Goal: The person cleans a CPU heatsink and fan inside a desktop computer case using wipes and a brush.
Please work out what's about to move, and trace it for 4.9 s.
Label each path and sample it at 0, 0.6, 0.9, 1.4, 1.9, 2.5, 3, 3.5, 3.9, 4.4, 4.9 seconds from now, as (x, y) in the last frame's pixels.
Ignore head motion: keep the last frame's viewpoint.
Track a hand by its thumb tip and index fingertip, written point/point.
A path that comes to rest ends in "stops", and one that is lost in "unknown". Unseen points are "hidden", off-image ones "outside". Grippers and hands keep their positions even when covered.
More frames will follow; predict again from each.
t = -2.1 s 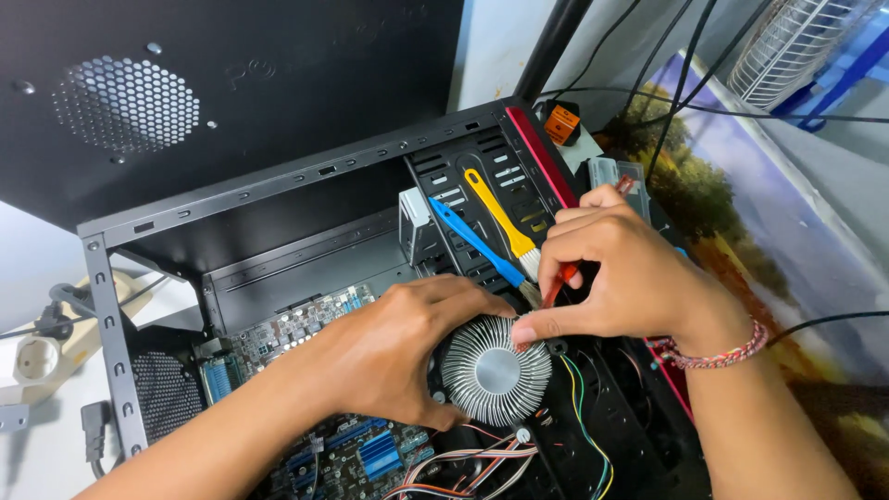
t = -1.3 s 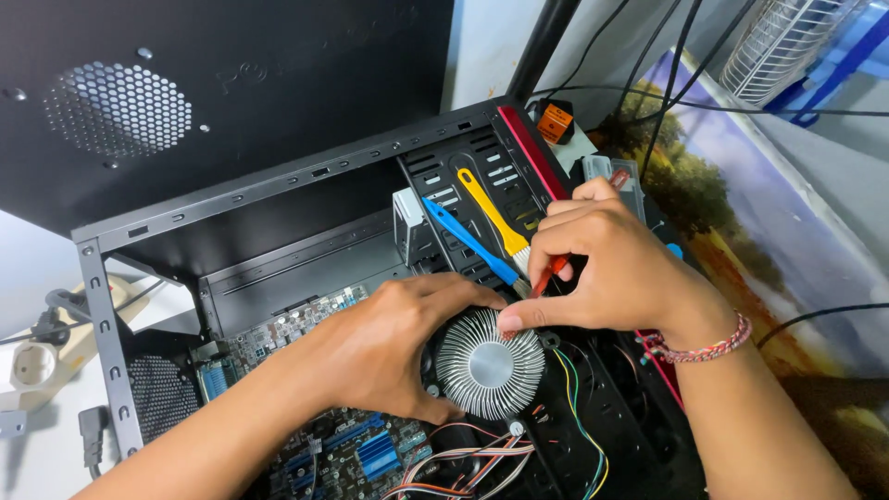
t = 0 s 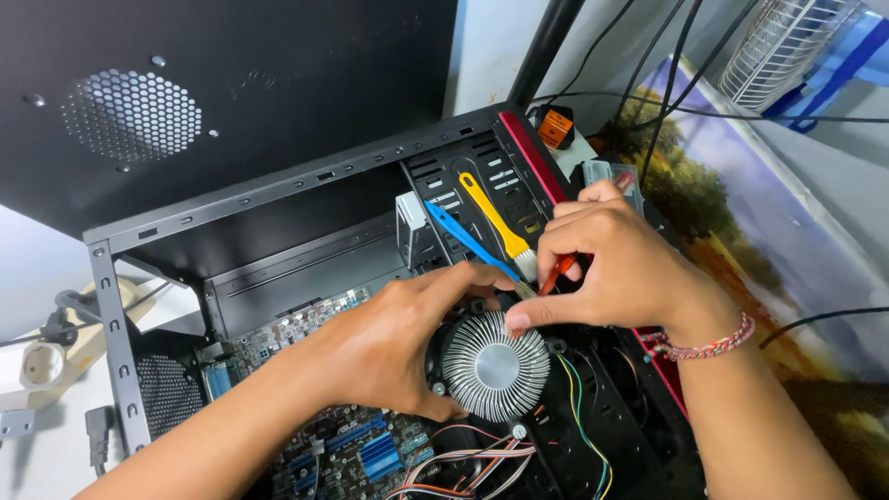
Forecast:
round finned CPU heatsink with fan: (496, 365) (496, 370) (499, 377) (502, 396) (501, 402) (495, 401) (492, 381) (488, 393) (461, 394) (353, 423) (342, 452)
red toothbrush: (564, 264) (563, 268) (600, 239) (589, 233) (567, 254) (573, 251) (562, 315) (534, 302) (525, 307) (425, 344) (394, 331)
left hand: (459, 417)/(505, 285) (460, 426)/(506, 287) (464, 431)/(510, 273) (454, 449)/(518, 249) (450, 453)/(504, 275) (443, 457)/(506, 271) (446, 437)/(489, 244) (440, 457)/(490, 248) (399, 483)/(426, 258) (295, 464)/(315, 412) (274, 485)/(296, 426)
right hand: (518, 335)/(563, 294) (513, 338)/(563, 298) (550, 278)/(586, 267) (532, 268)/(524, 222) (522, 298)/(522, 271) (529, 285)/(526, 263) (493, 330)/(529, 318) (481, 343)/(478, 333) (471, 333)/(480, 330) (362, 374)/(386, 373) (377, 335)/(369, 329)

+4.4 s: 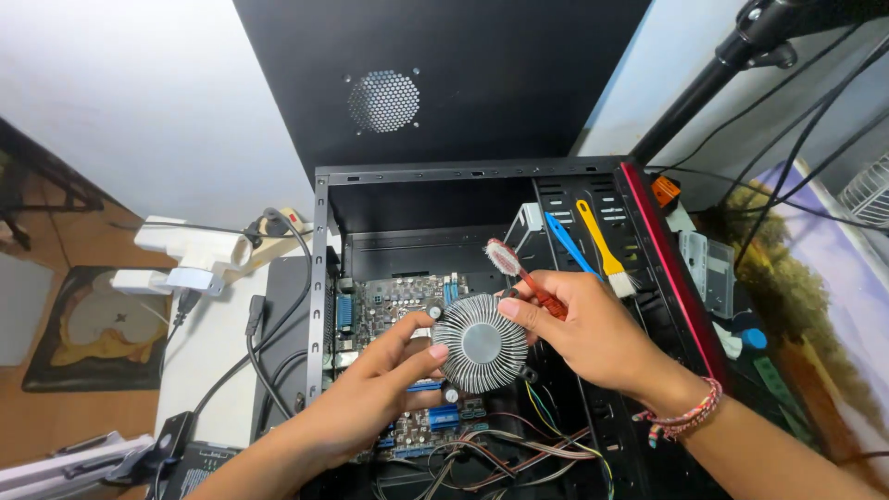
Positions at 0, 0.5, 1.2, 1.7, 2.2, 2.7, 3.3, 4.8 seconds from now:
round finned CPU heatsink with fan: (481, 342) (468, 359) (452, 354) (448, 349) (447, 362) stops
red toothbrush: (549, 301) (537, 281) (543, 310) (539, 313) (537, 324) (538, 316) (538, 312) (530, 316)
left hand: (440, 352)/(447, 332) (425, 359)/(435, 335) (420, 357)/(429, 328) (409, 364)/(408, 335) (419, 387)/(424, 301) (424, 383)/(432, 302) (425, 382)/(434, 309) (410, 392)/(430, 311)
right hand: (502, 307)/(511, 317) (531, 276)/(515, 279) (512, 345)/(524, 329) (512, 339)/(513, 331) (512, 347)/(510, 331) (517, 340)/(513, 320) (514, 341)/(509, 316) (509, 350)/(502, 325)

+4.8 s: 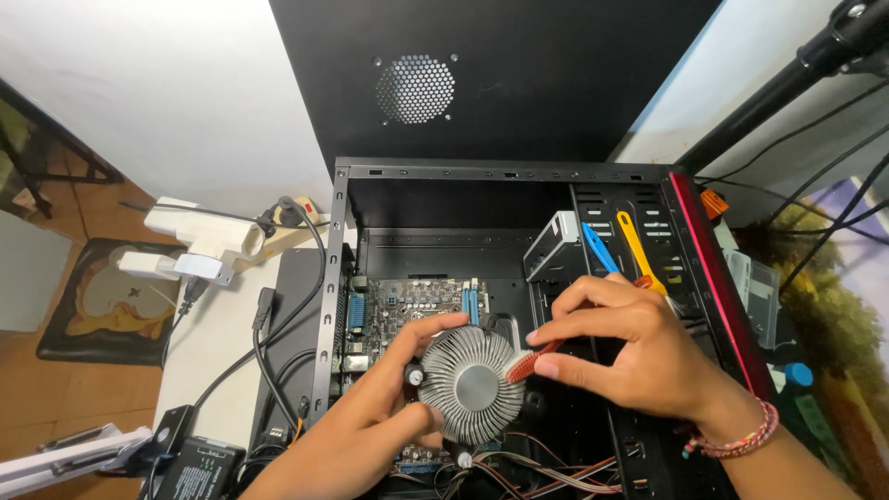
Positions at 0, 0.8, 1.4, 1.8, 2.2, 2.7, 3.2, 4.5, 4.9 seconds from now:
round finned CPU heatsink with fan: (475, 386) (472, 390) (479, 402) (480, 414) (476, 411) (478, 401) (479, 401) (552, 290) (559, 283)
red toothbrush: (569, 335) (566, 330) (566, 338) (566, 345) (564, 340) (566, 331) (560, 339) (648, 271) (655, 269)
left hand: (431, 412)/(456, 319) (430, 413)/(464, 325) (427, 422)/(470, 335) (429, 425)/(470, 347) (431, 420)/(469, 342) (431, 414)/(463, 338) (436, 416)/(472, 337) (518, 271)/(559, 229) (525, 264)/(569, 230)
right hand: (543, 371)/(537, 343) (543, 366)/(541, 333) (543, 376)/(539, 342) (544, 379)/(541, 347) (542, 380)/(541, 347) (544, 369)/(543, 339) (540, 373)/(540, 347) (612, 288)/(617, 278) (612, 278)/(624, 277)

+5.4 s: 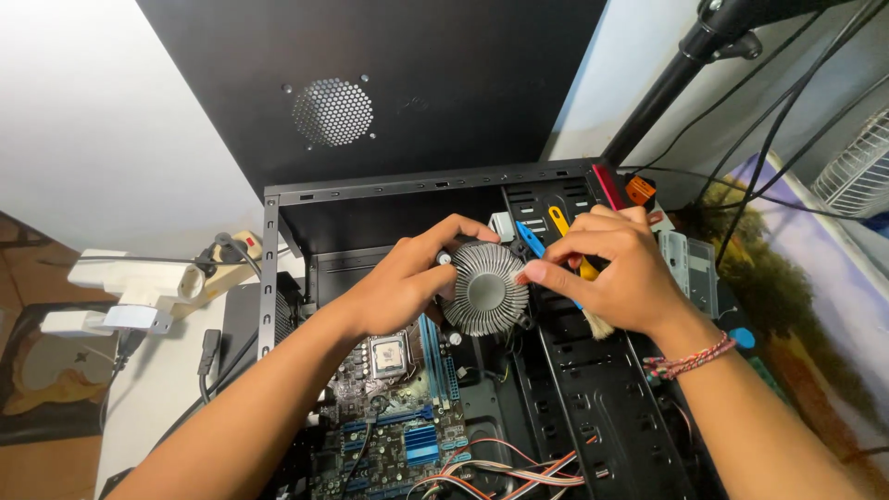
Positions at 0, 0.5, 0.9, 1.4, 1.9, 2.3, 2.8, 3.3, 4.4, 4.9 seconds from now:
right hand: (531, 276)/(554, 273) (524, 277)/(547, 273) (532, 266)/(557, 266) (528, 273)/(555, 268) (522, 288)/(550, 275) (525, 268)/(555, 261) (524, 267)/(545, 263) (521, 275)/(531, 267) (529, 269)/(535, 259) (541, 262)/(551, 259)

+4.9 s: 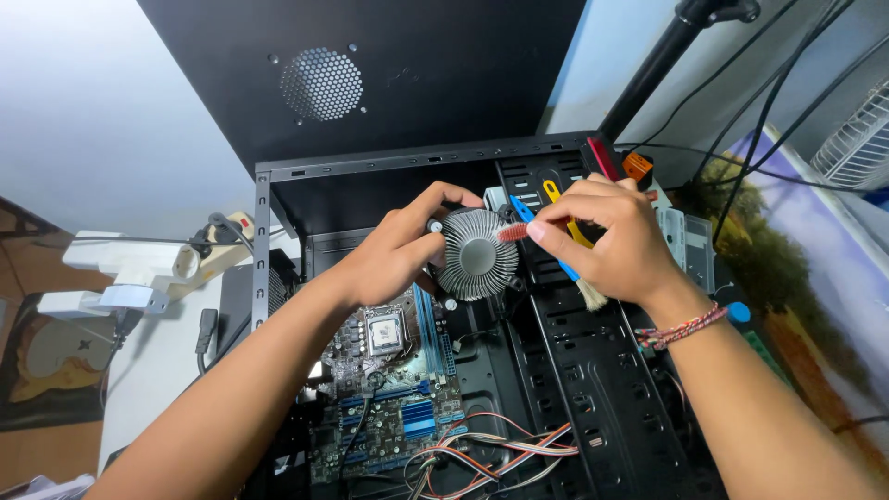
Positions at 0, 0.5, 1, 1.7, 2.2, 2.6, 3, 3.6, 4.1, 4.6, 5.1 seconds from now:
round finned CPU heatsink with fan: (476, 256) (478, 258) (476, 257) (475, 251) (472, 245) (470, 241) (470, 240) (469, 237) (475, 276) (476, 287) (478, 261)
red toothbrush: (565, 219) (571, 220) (573, 224) (558, 240) (564, 234) (558, 239) (564, 229) (585, 173) (526, 237) (524, 236) (546, 226)
left hand: (439, 239)/(473, 199) (442, 242)/(473, 200) (438, 245)/(472, 200) (437, 236)/(469, 193) (434, 237)/(464, 189) (432, 232)/(461, 181) (429, 235)/(462, 185) (427, 229)/(456, 178) (442, 255)/(470, 194) (451, 265)/(468, 162) (448, 202)/(463, 162)
right hand: (534, 231)/(544, 229) (542, 234)/(553, 235) (544, 236)/(558, 234) (531, 262)/(541, 256) (537, 249)/(553, 246) (528, 258)/(542, 255) (532, 247)/(548, 245) (580, 176)/(573, 163) (506, 256)/(489, 223) (497, 264)/(488, 235) (510, 245)/(507, 227)

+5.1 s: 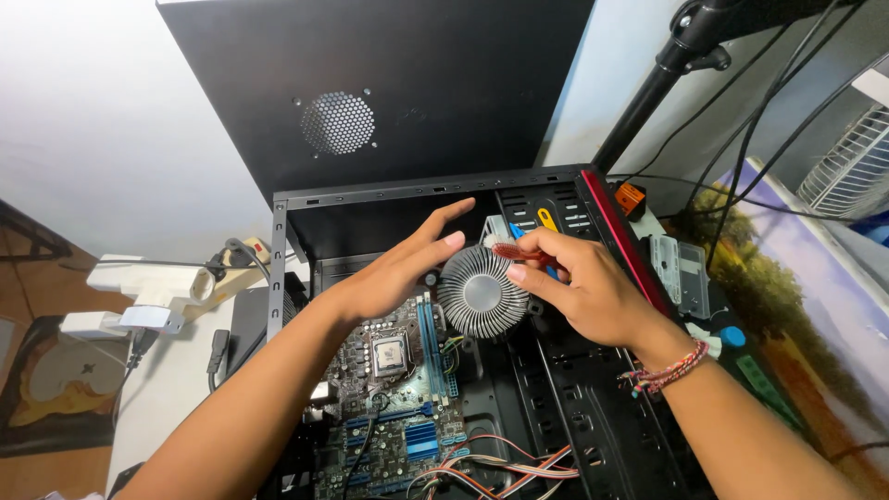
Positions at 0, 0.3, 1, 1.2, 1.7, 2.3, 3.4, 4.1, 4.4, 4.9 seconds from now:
round finned CPU heatsink with fan: (482, 292) (488, 266) (480, 274) (465, 267) (470, 283) stops
red toothbrush: (546, 260) (557, 252) (576, 250) (566, 265) (568, 262) (562, 266) stops
left hand: (454, 237)/(468, 199) (454, 272)/(477, 228) (446, 275)/(468, 253) (438, 283)/(453, 247) (450, 296)/(459, 257) (453, 295)/(460, 259) (451, 293)/(460, 257) stops
right hand: (512, 277)/(509, 260) (525, 257)/(523, 244) (547, 247)/(546, 249) (531, 275)/(540, 270) (524, 282)/(548, 277) (520, 291)/(544, 287) (521, 283)/(544, 280) stops

